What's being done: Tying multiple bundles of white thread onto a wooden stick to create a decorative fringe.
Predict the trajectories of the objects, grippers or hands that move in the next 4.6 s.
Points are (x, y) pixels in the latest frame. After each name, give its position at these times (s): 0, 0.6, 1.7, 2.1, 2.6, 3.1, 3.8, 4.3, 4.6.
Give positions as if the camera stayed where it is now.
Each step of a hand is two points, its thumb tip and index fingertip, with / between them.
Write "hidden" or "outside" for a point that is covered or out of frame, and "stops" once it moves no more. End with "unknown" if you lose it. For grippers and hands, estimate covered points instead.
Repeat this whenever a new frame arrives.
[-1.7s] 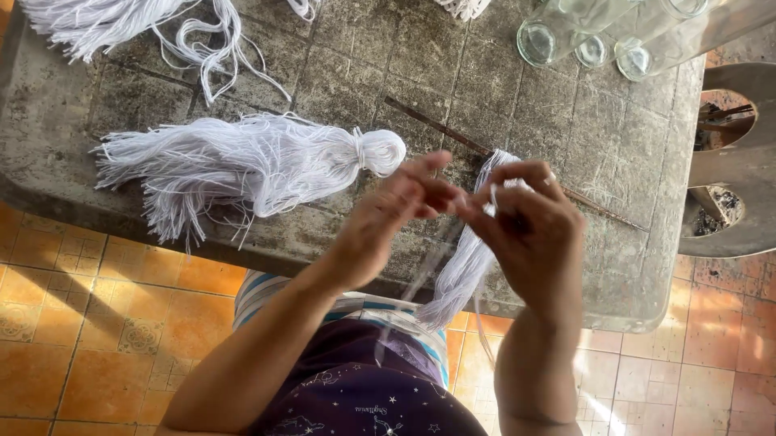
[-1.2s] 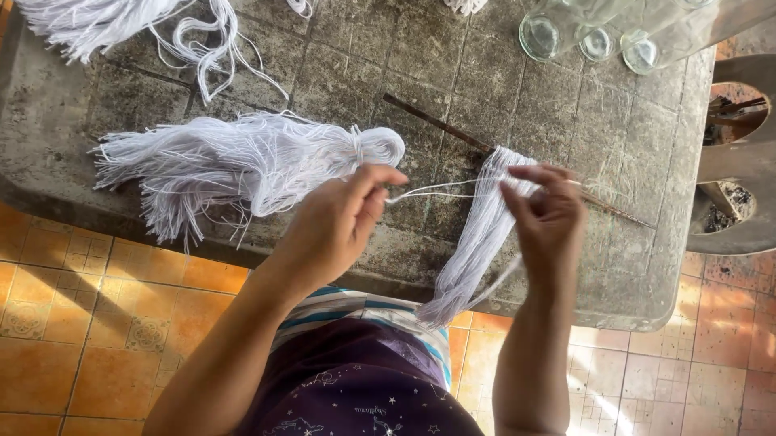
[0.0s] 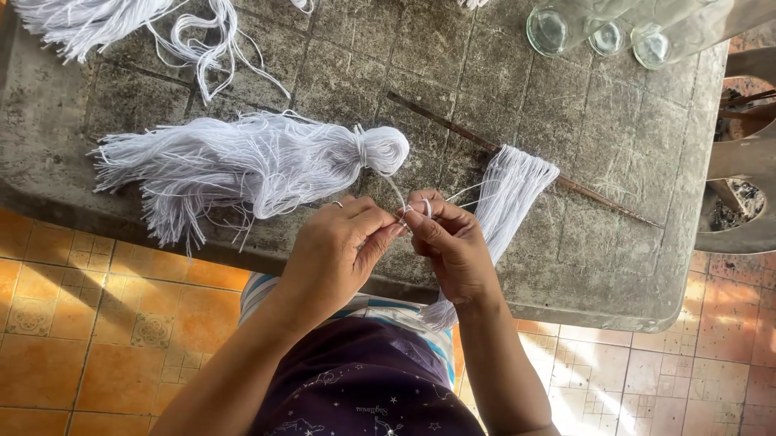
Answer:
white thread strands: (406, 208) (404, 208) (420, 188) (393, 200) (395, 198) (377, 207) (411, 257) (419, 220) (431, 227)
left hand: (394, 224)/(391, 236) (397, 236)/(391, 248) (352, 216)/(352, 229) (372, 229)/(367, 227) (344, 223)/(364, 211) (358, 217)/(361, 213) (418, 249)/(413, 239) (433, 294)/(424, 291) (421, 221)/(413, 217)
right hand: (409, 214)/(405, 213) (412, 197)/(402, 197) (459, 203)/(472, 205) (378, 245)/(384, 201) (407, 193)/(420, 204) (373, 210)/(370, 199) (422, 251)/(432, 239) (434, 216)/(442, 214) (429, 233)/(436, 228)

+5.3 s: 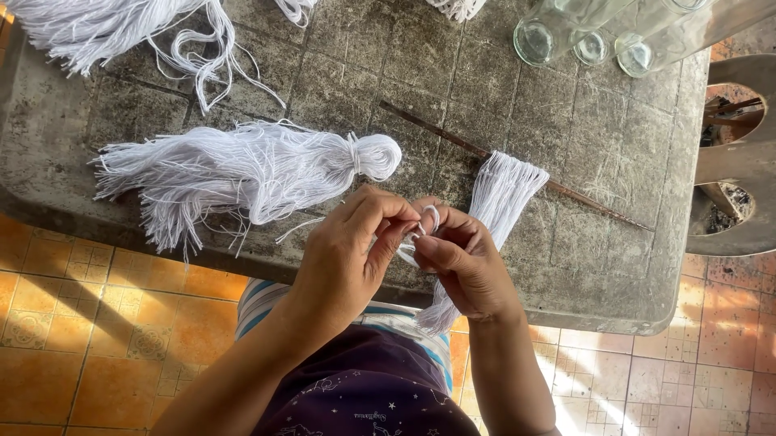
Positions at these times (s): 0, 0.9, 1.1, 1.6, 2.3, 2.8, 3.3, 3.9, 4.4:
white thread strands: (421, 229) (399, 223) (396, 218) (404, 235) (401, 229) (429, 225) (422, 221) (396, 235) (399, 231)
left hand: (409, 223)/(407, 220) (389, 215)/(390, 216) (371, 203)/(373, 206) (387, 226)/(386, 225) (397, 223)/(393, 213) (422, 245)/(418, 248) (360, 214)/(363, 216) (363, 171)/(362, 172) (375, 183)/(374, 182)
right hand: (421, 242)/(423, 239) (412, 225)/(410, 224) (412, 223)/(409, 228) (417, 219)/(397, 207) (407, 244)/(416, 249) (459, 191)/(414, 183) (463, 167)/(445, 176) (383, 171)/(384, 173) (386, 168)/(377, 175)

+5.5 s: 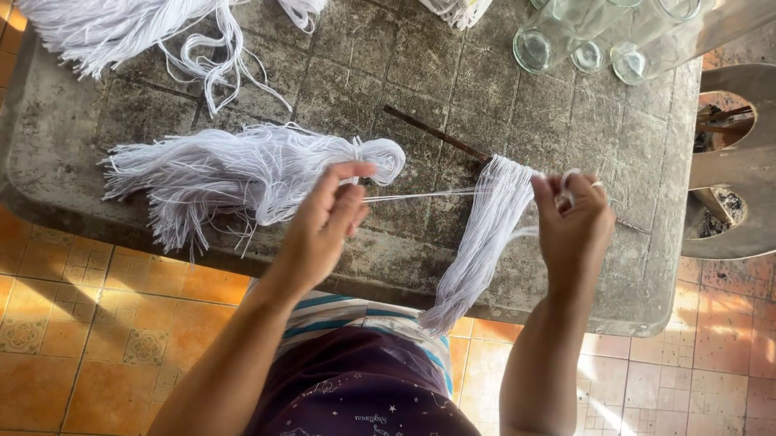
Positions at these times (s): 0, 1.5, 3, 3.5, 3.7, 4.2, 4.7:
white thread strands: (455, 194) (422, 209) (426, 240) (449, 195) (450, 192) (439, 193) (378, 195)
left hand: (361, 194)/(378, 175) (414, 225)/(412, 234) (417, 236)/(413, 258) (330, 192)/(339, 210) (331, 177)/(328, 174) (361, 177)/(360, 169) (351, 236)/(351, 228)
right hand: (534, 179)/(537, 190) (420, 208)/(411, 216) (420, 242)/(413, 234) (593, 186)/(588, 183) (560, 187)/(557, 190) (473, 194)/(489, 167) (384, 197)/(388, 182)

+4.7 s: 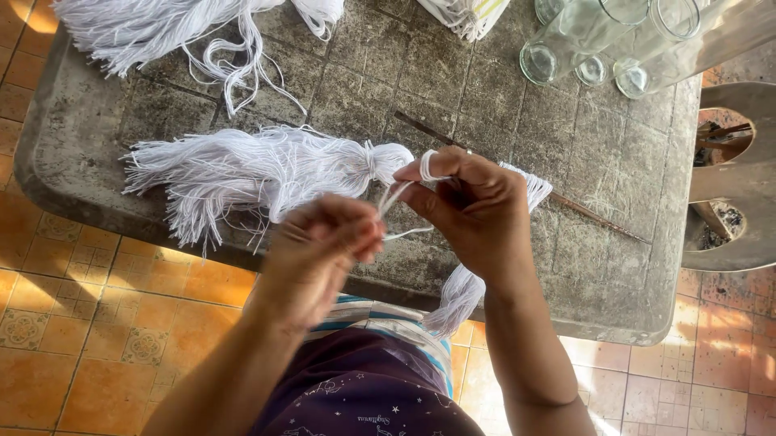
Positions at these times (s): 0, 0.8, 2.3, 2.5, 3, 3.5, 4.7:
white thread strands: (396, 194) (430, 216) (423, 204) (411, 212) (421, 205) (409, 206) (473, 214)
left hand: (370, 232)/(371, 224) (441, 265)/(442, 269) (417, 200)/(411, 209) (403, 191)/(399, 200) (415, 193)/(408, 205) (399, 184)/(398, 195) (391, 284)/(378, 292)
right hand: (401, 196)/(406, 182) (445, 204)/(448, 204) (410, 228)/(408, 201) (412, 220)/(421, 230) (410, 205)/(406, 207) (430, 200)/(412, 203) (528, 163)/(495, 163)

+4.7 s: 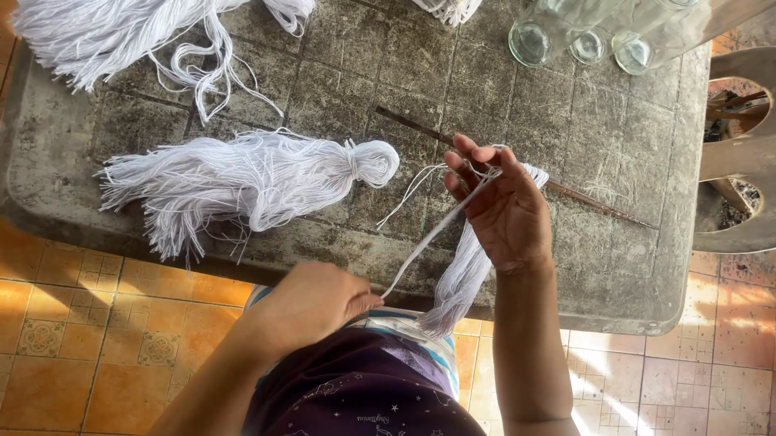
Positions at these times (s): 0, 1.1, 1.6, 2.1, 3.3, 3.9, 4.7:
white thread strands: (455, 212) (419, 241) (424, 212) (457, 220) (420, 229) (420, 223) (416, 230)
left hand: (374, 289)/(363, 297) (367, 199)/(365, 193) (357, 174)/(361, 166) (401, 199)/(438, 168) (408, 233)/(399, 229) (405, 231)/(402, 236) (397, 223)/(396, 238)
right hand: (509, 155)/(473, 157) (425, 172)/(423, 169) (433, 174)/(430, 179) (469, 237)/(480, 230) (399, 240)/(403, 237) (424, 234)/(409, 222) (391, 243)/(393, 237)

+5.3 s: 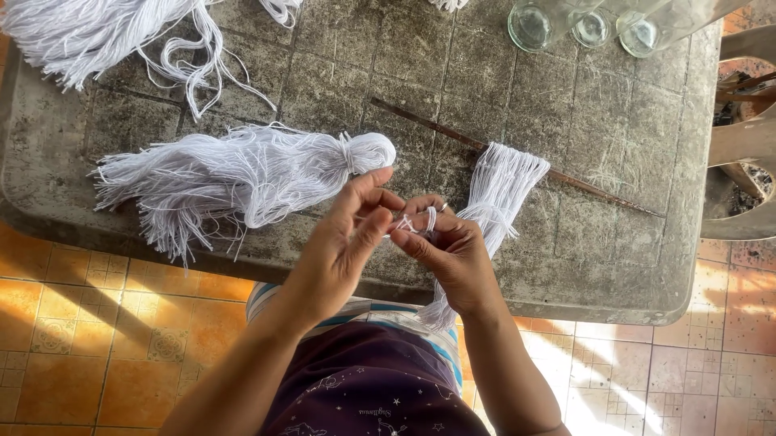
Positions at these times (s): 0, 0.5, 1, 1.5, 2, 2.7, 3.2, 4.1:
white thread strands: (410, 223) (438, 200) (445, 201) (436, 181) (429, 216) (420, 244) (443, 221) (418, 213)
left hand: (389, 217)/(402, 192) (315, 200)/(318, 199) (344, 185)/(331, 187) (401, 201)/(395, 206) (408, 246)/(413, 254) (429, 233)/(436, 223) (424, 221)/(423, 217) (400, 204)/(403, 210)
right hand: (393, 232)/(395, 227) (559, 171)/(549, 171) (535, 177)/(546, 166) (500, 186)/(452, 197) (412, 213)/(413, 198) (435, 239)/(444, 228) (430, 214)/(433, 210) (439, 201)/(421, 207)

